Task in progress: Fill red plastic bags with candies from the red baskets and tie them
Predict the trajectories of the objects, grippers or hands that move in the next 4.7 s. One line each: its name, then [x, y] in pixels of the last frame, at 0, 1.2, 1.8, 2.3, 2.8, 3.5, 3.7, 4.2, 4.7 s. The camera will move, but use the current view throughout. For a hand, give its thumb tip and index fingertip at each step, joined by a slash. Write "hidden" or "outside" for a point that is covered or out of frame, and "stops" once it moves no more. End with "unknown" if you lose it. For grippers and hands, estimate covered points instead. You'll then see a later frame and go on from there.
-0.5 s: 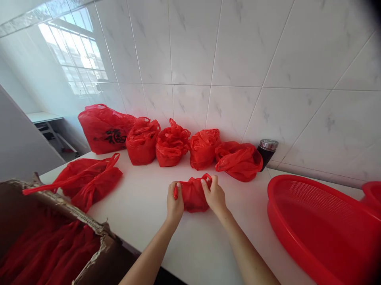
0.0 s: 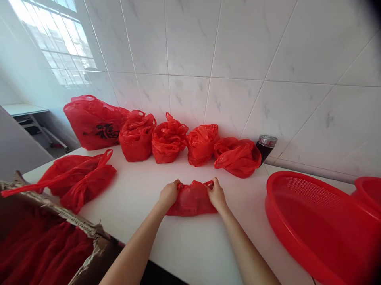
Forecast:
small red plastic bag of candies: [192, 199] [193, 200] [191, 200] [190, 199] [194, 210] [173, 186] [132, 182] [98, 188] [98, 185]
left hand: [182, 186]/[179, 188] [181, 188]/[179, 187] [175, 187]/[178, 186] [166, 194]/[168, 199] [193, 194]/[193, 193] [173, 170]/[172, 169] [143, 166]/[141, 164] [101, 177]/[89, 171] [97, 175]/[93, 170]
right hand: [206, 185]/[209, 185] [208, 188]/[207, 186] [208, 185]/[212, 186] [217, 178]/[222, 187] [212, 182]/[216, 179] [209, 185]/[207, 184] [208, 188]/[206, 188] [206, 190]/[204, 190] [205, 191]/[203, 192]

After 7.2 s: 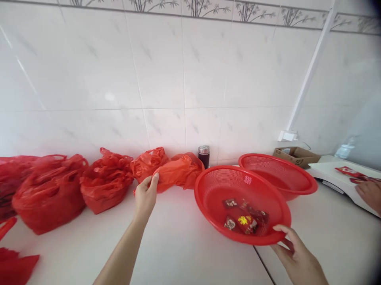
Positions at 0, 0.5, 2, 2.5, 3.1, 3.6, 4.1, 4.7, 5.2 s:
small thin red plastic bag: [173, 173] [159, 278] [179, 256] [167, 284] [141, 271] [160, 269] [160, 274] [189, 234] [189, 237]
handful of dark red wrapped candies: [247, 209] [247, 209] [247, 209] [247, 209] [247, 209] [247, 209] [247, 209] [235, 207] [234, 201]
left hand: [156, 176]/[161, 179] [131, 260]/[144, 265] [156, 266]/[157, 277] outside outside [138, 263]/[135, 229] [133, 255]/[139, 234] [162, 223]/[157, 210] [161, 226]/[157, 214]
right hand: [272, 242]/[276, 228] outside/[184, 269] [191, 251]/[192, 256] [187, 262]/[187, 263] [204, 260]/[194, 281] [203, 251]/[179, 250] [211, 272]/[208, 278] [233, 229]/[225, 198] [234, 209]/[227, 198]

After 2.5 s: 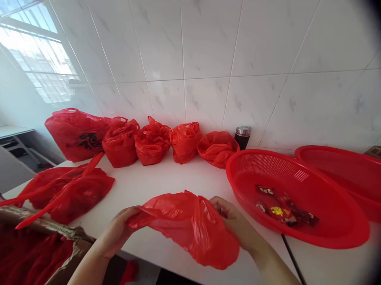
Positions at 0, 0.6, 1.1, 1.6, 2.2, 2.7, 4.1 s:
small thin red plastic bag: [189, 224] [170, 207] [185, 211] [184, 215] [213, 199] [213, 201] [208, 207]
handful of dark red wrapped candies: [289, 204] [289, 204] [289, 204] [289, 204] [271, 197] [270, 190] [205, 210]
left hand: [143, 207]/[144, 209] [162, 220]/[162, 214] [168, 202]/[168, 180] [165, 196]/[170, 185] [189, 183]/[186, 173] [188, 185]/[186, 177] [195, 195]/[193, 179]
right hand: [208, 218]/[208, 219] [224, 224]/[211, 235] [226, 216]/[202, 205] [231, 236]/[226, 239] [262, 216]/[258, 184] [269, 198]/[261, 185] [212, 210]/[201, 202]

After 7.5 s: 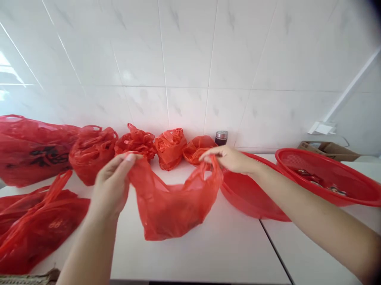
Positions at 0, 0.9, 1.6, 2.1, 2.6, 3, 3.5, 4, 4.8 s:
small thin red plastic bag: [174, 206] [158, 199] [170, 208] [167, 198] [172, 194] [172, 189] [171, 190] [169, 204] [157, 210]
left hand: [132, 157]/[136, 158] [160, 156]/[165, 168] [160, 187]/[171, 175] [146, 189]/[150, 196] [157, 181]/[157, 187] [160, 183]/[156, 182] [157, 181]/[157, 181] [150, 202]/[151, 211] [157, 185]/[158, 188]
right hand: [208, 155]/[202, 156] [172, 172]/[169, 174] [170, 174]/[169, 182] [182, 172]/[182, 176] [181, 173]/[183, 175] [182, 172]/[184, 171] [182, 171]/[184, 171] [182, 170]/[184, 173] [164, 194]/[164, 190]

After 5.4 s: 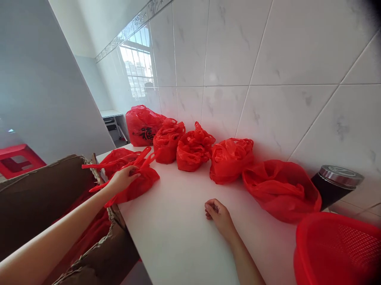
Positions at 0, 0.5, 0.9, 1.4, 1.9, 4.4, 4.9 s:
left hand: [141, 174]/[140, 170] [134, 172]/[133, 169] [126, 156]/[125, 153] [126, 159]/[124, 159] [115, 146]/[118, 147] [113, 158]/[118, 155] [121, 154]/[118, 154]

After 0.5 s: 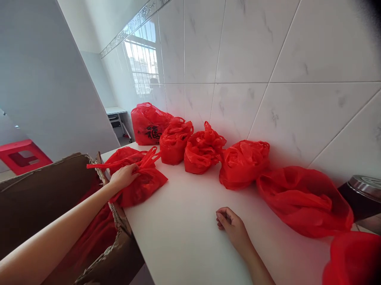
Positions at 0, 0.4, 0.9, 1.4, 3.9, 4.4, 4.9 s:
left hand: [141, 174]/[139, 171] [132, 156]/[131, 153] [131, 159]/[130, 158] [121, 145]/[123, 146] [118, 158]/[124, 154] [126, 153]/[124, 154] [122, 147]/[121, 146]

